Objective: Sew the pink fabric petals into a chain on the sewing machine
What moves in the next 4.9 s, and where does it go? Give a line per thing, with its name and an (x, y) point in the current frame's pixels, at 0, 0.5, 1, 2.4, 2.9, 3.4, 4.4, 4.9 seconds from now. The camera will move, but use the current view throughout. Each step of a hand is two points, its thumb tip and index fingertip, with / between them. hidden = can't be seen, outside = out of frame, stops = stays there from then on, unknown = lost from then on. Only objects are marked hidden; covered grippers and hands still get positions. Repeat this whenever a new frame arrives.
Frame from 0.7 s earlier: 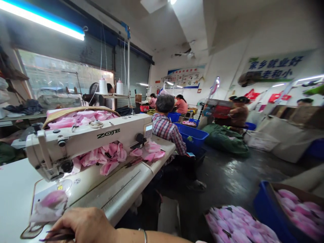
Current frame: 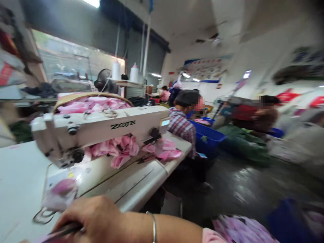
metal tweezers: (62, 232) (72, 197) (72, 197) (72, 197) (72, 197) (72, 197) (76, 180) (78, 174)
gathered pink fabric piece: (61, 194) (61, 194) (64, 191) (61, 187) (62, 184) (62, 178) (56, 177) (59, 175)
small pink fabric petal: hidden outside (62, 186) (65, 184) (66, 182) (67, 180) (67, 181) (69, 177)
right hand: (59, 240)/(54, 227) (94, 183)/(80, 184) (84, 193)/(67, 191) (89, 195)/(67, 199) (88, 195)/(69, 197) (81, 184)/(80, 172) (90, 179)/(88, 183) (89, 175)/(87, 177)

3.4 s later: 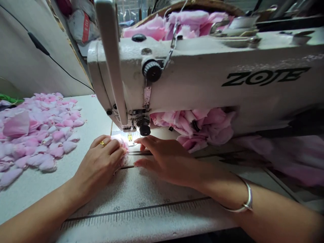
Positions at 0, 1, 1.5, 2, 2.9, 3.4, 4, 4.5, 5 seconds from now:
metal tweezers: (131, 167) (133, 152) (135, 146) (138, 138) (141, 138) (123, 173) (123, 173) (123, 173) (126, 171)
gathered pink fabric piece: (119, 143) (114, 141) (116, 139) (118, 137) (118, 136) (122, 145) (116, 144) (106, 150) (106, 150)
small pink fabric petal: hidden hidden hidden hidden hidden hidden hidden (68, 132) (74, 136)
left hand: (124, 154)/(125, 153) (123, 156)/(127, 155) (123, 159)/(134, 153) (125, 151)/(134, 144) (126, 148)/(132, 144) (127, 147)/(130, 147) (128, 157)/(133, 153) (71, 136)/(72, 140) (76, 136)/(84, 138)
right hand: (137, 159)/(136, 142) (146, 153)/(143, 156) (144, 147)/(143, 149) (148, 138)/(147, 141) (148, 139)/(146, 140) (131, 166)/(130, 164) (136, 171)/(132, 170) (138, 166)/(126, 170) (137, 163)/(124, 160)

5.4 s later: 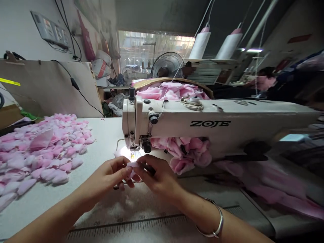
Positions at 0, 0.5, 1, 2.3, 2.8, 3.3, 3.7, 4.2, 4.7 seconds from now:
metal tweezers: (147, 169) (141, 170) (142, 167) (142, 164) (139, 165) (140, 163) (150, 157) (153, 158) (143, 158)
gathered pink fabric piece: (125, 155) (125, 155) (125, 155) (125, 155) (125, 155) (125, 155) (137, 163) (134, 164) (134, 164)
small pink fabric petal: (133, 169) (132, 173) (133, 169) (129, 166) (128, 160) (129, 160) (139, 158) (140, 160) (133, 161)
left hand: (135, 167)/(135, 173) (137, 172)/(135, 178) (135, 171)/(135, 180) (131, 163)/(129, 172) (129, 157)/(128, 165) (130, 159)/(129, 166) (131, 163)/(131, 162) (129, 161)/(127, 164) (128, 161)/(129, 162)
right hand: (134, 168)/(135, 170) (135, 176)/(138, 175) (134, 172)/(138, 173) (137, 164)/(135, 168) (138, 167)/(136, 166) (139, 165)/(138, 166) (151, 161)/(149, 161) (152, 160)/(151, 162) (141, 159)/(142, 162)

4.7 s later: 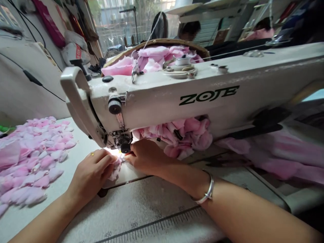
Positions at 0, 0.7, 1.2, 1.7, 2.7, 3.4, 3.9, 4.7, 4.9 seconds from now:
gathered pink fabric piece: (115, 167) (115, 167) (112, 161) (109, 157) (111, 156) (110, 156) (112, 155) (116, 160) (117, 160)
left hand: (113, 161)/(115, 161) (114, 163)/(119, 161) (117, 169)/(123, 161) (116, 168)/(123, 160) (115, 163)/(120, 161) (118, 166)/(123, 159) (118, 163)/(126, 156) (114, 159)/(116, 160) (115, 159)/(116, 159)
right hand: (129, 156)/(131, 159) (131, 154)/(134, 154) (135, 154)/(137, 156) (134, 153)/(136, 157) (136, 152)/(137, 153) (135, 152)/(135, 154) (136, 151)/(134, 151) (136, 158)/(134, 161) (139, 159)/(134, 161)

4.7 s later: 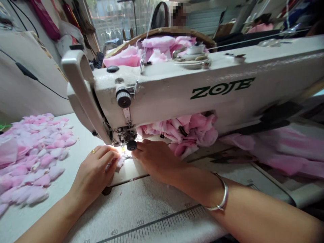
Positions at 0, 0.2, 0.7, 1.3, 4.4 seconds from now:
gathered pink fabric piece: (119, 158) (120, 158) (118, 156) (115, 151) (117, 153)
left hand: (117, 157)/(118, 157) (118, 156)/(119, 157) (121, 162)/(126, 158) (123, 163)/(127, 159) (117, 154)/(118, 156)

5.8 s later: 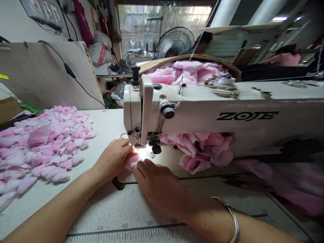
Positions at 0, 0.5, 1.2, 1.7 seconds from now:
gathered pink fabric piece: (132, 160) (133, 160) (126, 152) (126, 152)
left hand: (134, 150)/(129, 157) (136, 159)/(136, 162) (109, 146)/(111, 147) (84, 156)/(91, 158)
right hand: (146, 176)/(139, 175) (148, 175)/(140, 173) (152, 159)/(148, 159) (152, 159)/(148, 160)

